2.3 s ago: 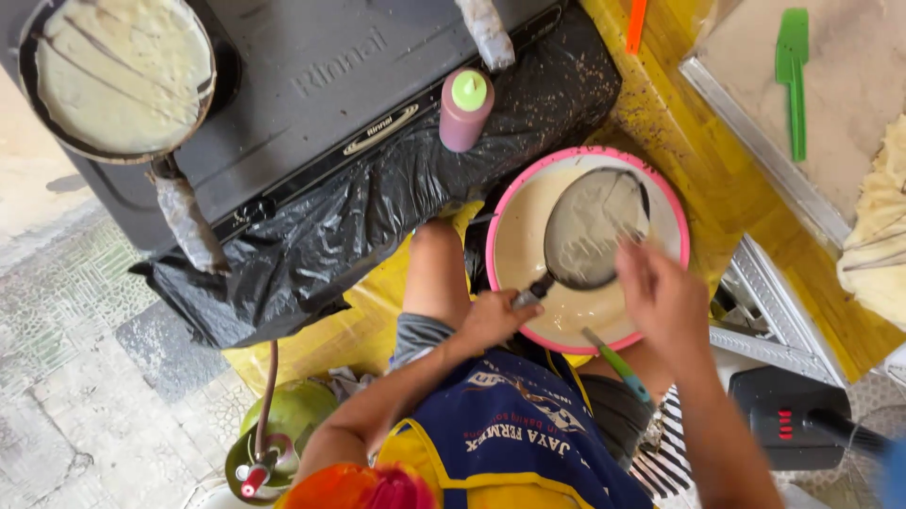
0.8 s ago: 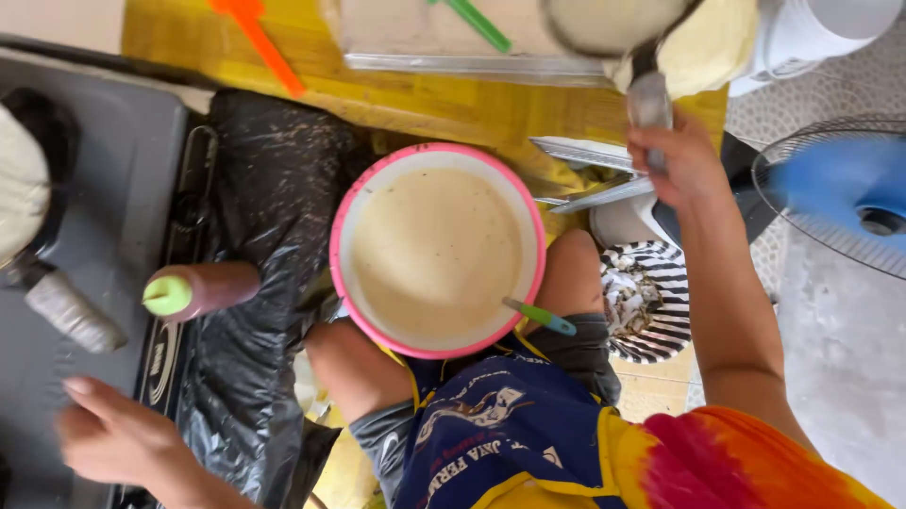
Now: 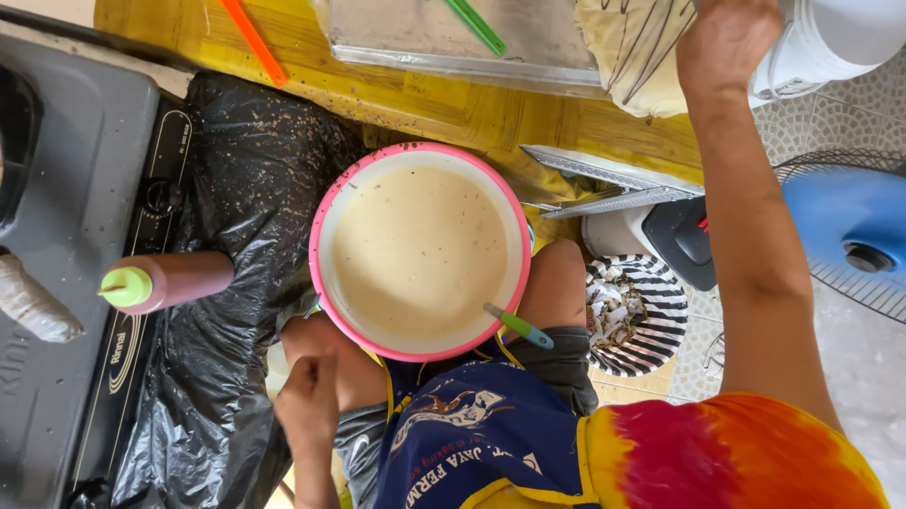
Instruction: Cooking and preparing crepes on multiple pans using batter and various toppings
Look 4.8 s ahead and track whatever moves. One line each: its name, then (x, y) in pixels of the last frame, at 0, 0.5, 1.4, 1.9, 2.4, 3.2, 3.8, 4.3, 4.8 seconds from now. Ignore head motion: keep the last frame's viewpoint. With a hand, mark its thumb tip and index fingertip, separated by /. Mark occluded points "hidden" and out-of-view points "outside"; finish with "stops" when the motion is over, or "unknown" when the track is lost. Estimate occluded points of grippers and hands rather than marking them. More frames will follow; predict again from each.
black frying pan with wrapped handle: (301, 165) (60, 271) (355, 323) (441, 289) (183, 349) (347, 314) (368, 279) (333, 283) (334, 263)
squeeze bottle of chocolate sauce with green cap: (170, 279) (267, 298) (466, 339) (533, 297) (337, 246) (177, 309) stops
ladle with green handle: (512, 322) (512, 322) (512, 322) (512, 322) (512, 322) (507, 309) (514, 291) (437, 275) (429, 299)
left hand: (329, 354)/(330, 379) (360, 361)/(322, 336) (375, 418)/(368, 437) (435, 389)/(430, 391) (297, 475)/(290, 470) (368, 426)/(364, 443) (350, 364)/(321, 373) (335, 351)/(346, 370) (377, 359)/(398, 358)
right hand: (730, 29)/(713, 21) (346, 317)/(319, 352) (421, 371)/(434, 296) (505, 340)/(527, 286) (314, 259)/(328, 192) (510, 310)/(524, 306) (574, 309)/(572, 288) (519, 312)/(504, 293) (516, 336)/(495, 321)

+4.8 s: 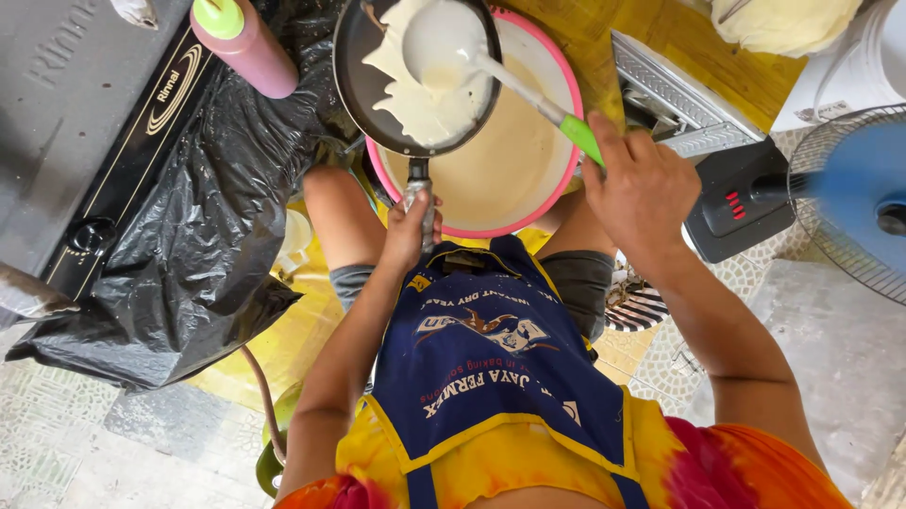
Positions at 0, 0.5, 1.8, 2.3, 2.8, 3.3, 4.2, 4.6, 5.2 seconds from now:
black frying pan with wrapped handle: (31, 293) (31, 293) (31, 293) (31, 293) (31, 293) outside outside outside outside
black frying pan with wrapped handle: (416, 68) (482, 119) (497, 115) (489, 116) (458, 83) (411, 9) outside hidden hidden
ladle with green handle: (527, 93) (546, 109) (601, 119) (535, 195) (530, 218) (539, 218) (554, 217) stops
left hand: (424, 189)/(439, 202) (448, 168)/(441, 196) (450, 205)/(439, 224) (412, 196)/(390, 183) (421, 198)/(406, 200) (313, 182)/(314, 193) outside/(23, 244) unknown
right hand: (599, 152)/(594, 117) (586, 166)/(598, 138) (626, 178)/(650, 158) (561, 223)/(560, 207) (506, 225)/(531, 194) outside (608, 115)/(560, 89) (786, 17)/outside outside

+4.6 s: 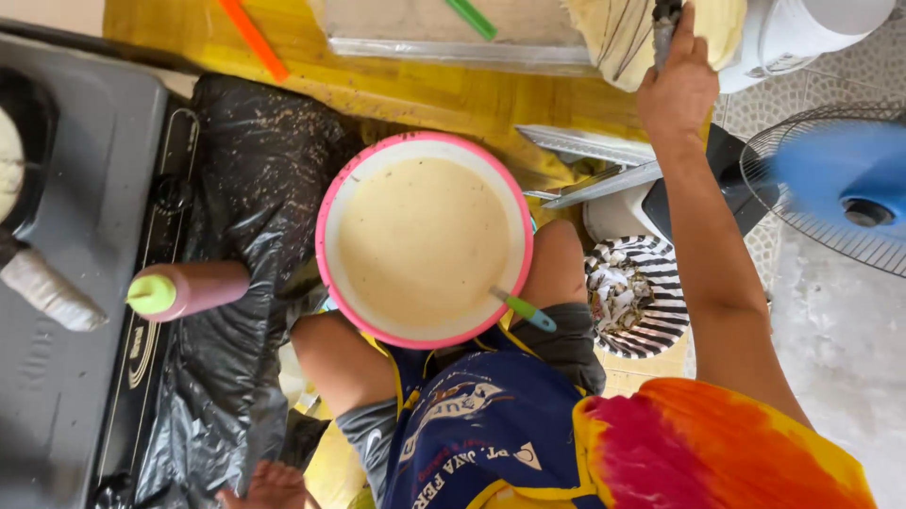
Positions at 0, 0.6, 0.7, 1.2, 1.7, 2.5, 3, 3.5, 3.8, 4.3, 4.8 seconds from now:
black frying pan with wrapped handle: (665, 21) outside outside outside (56, 494) (408, 304) outside (200, 360) (323, 324) (368, 306) (381, 285)
squeeze bottle of chocolate sauce with green cap: (191, 288) (191, 288) (191, 288) (209, 271) (229, 250) (537, 298) (234, 269) (185, 286) stops
ladle with green handle: (521, 307) (521, 307) (521, 307) (521, 307) (521, 307) (521, 307) (516, 305) (511, 302) (508, 301) (513, 264) (541, 227)
right hand: (662, 69)/(691, 9) (690, 32)/outside (659, 22)/outside (298, 399)/(284, 355) (204, 265)/(202, 211) (481, 328)/(508, 260) (222, 312)/(221, 234) (444, 352)/(437, 325) (507, 325)/(508, 305) (525, 268)/(530, 261) (606, 250)/(595, 226)

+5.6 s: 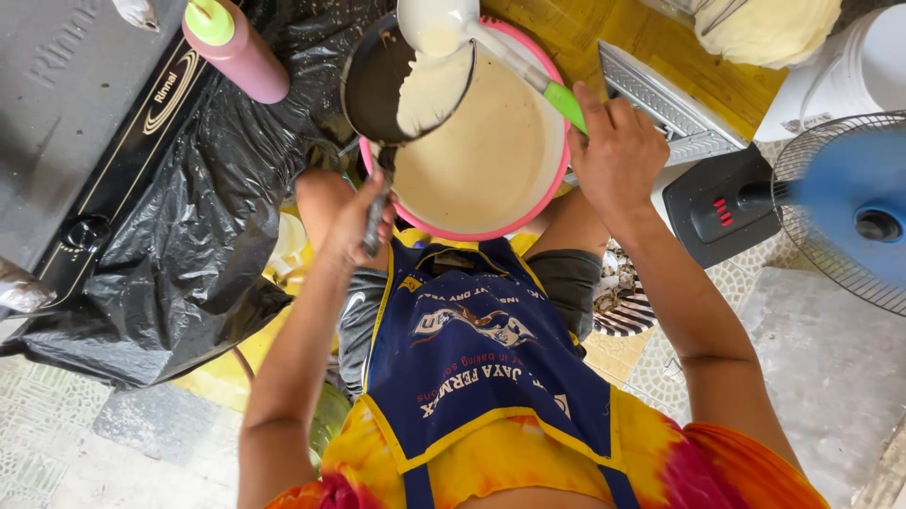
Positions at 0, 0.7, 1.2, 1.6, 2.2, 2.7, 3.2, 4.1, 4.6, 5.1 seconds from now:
black frying pan with wrapped handle: (137, 11) (137, 11) (137, 11) (137, 11) (137, 11) (137, 11) (137, 11) outside outside outside
black frying pan with wrapped handle: (408, 78) (487, 120) (512, 118) (523, 108) (481, 87) (495, 129) (474, 100) outside outside outside
ladle with green handle: (512, 64) (538, 110) (591, 116) (606, 93) (555, 108) (540, 190) (530, 210) (547, 217) (557, 221) (557, 221)
left hand: (380, 172)/(396, 201) (448, 163)/(443, 192) (456, 216)/(443, 229) (465, 221)/(459, 234) (434, 202)/(428, 219) (385, 206)/(382, 205) (407, 204)/(388, 203) (337, 89)/(341, 109) outside outside/(93, 10)
right hand: (582, 122)/(580, 90) (593, 172)/(601, 143) (627, 188)/(643, 161) (642, 176)/(658, 150) (602, 173)/(623, 150) (570, 207)/(574, 203) (532, 222)/(538, 204) outside (563, 15)/outside (734, 71)/(779, 37)

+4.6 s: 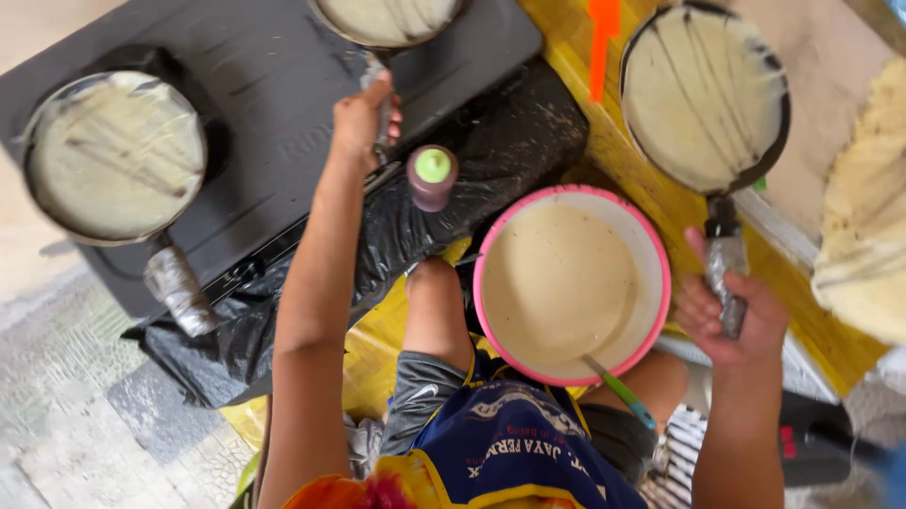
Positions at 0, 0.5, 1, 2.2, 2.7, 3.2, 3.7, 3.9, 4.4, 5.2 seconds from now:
black frying pan with wrapped handle: (704, 96) outside outside (529, 292) (630, 329) (367, 189) (474, 214) (545, 265) (569, 270) (559, 248)
black frying pan with wrapped handle: (385, 11) (419, 17) (370, 140) stops
squeeze bottle of chocolate sauce with green cap: (432, 177) (432, 177) (432, 177) (622, 368) (724, 398) (558, 220) (470, 198) (438, 190) stops
ladle with green handle: (617, 389) (617, 389) (617, 389) (617, 389) (617, 389) (617, 389) (613, 387) (611, 386) (688, 351) (671, 293)
left hand: (390, 73)/(399, 101) (329, 96)/(337, 110) (431, 261)/(412, 258) (484, 387)/(466, 399) (558, 401)/(537, 405) (403, 362)/(392, 370) (447, 370)/(434, 379) (484, 361)/(464, 360) (494, 330)/(470, 323) (509, 308)/(497, 327)
right hand: (730, 282)/(690, 238) (841, 333)/(895, 325) (882, 312)/outside (573, 369)/(609, 322) (680, 403)/(716, 382) (530, 236)/(572, 186) (526, 314)/(547, 279) (625, 396)/(627, 404) (745, 396)/(751, 399) (721, 379)/(731, 355)

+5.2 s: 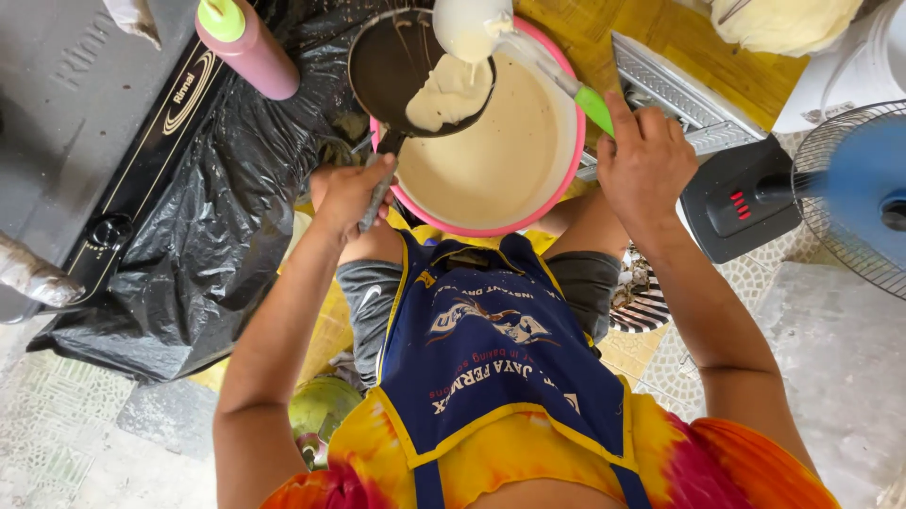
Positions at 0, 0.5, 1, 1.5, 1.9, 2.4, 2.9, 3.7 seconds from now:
black frying pan with wrapped handle: (420, 72) (440, 39) (507, 129) (539, 106) (550, 99) (461, 100) (491, 89) (429, 103)
ladle with green handle: (541, 65) (535, 98) (553, 126) (594, 101) (580, 101) (604, 108) (546, 181) (546, 214)
left hand: (394, 159)/(396, 186) (444, 169)/(445, 184) (471, 178)/(456, 198) (480, 221)/(472, 227) (482, 221)/(476, 226) (427, 211)/(404, 207) (419, 198)/(395, 185) (352, 275)/(325, 234)
right hand: (615, 134)/(609, 97) (623, 170)/(613, 136) (608, 181)/(616, 150) (656, 177)/(661, 138) (648, 173)/(650, 141) (649, 177)/(663, 147) (581, 214)/(579, 197) (304, 262)/(297, 229)

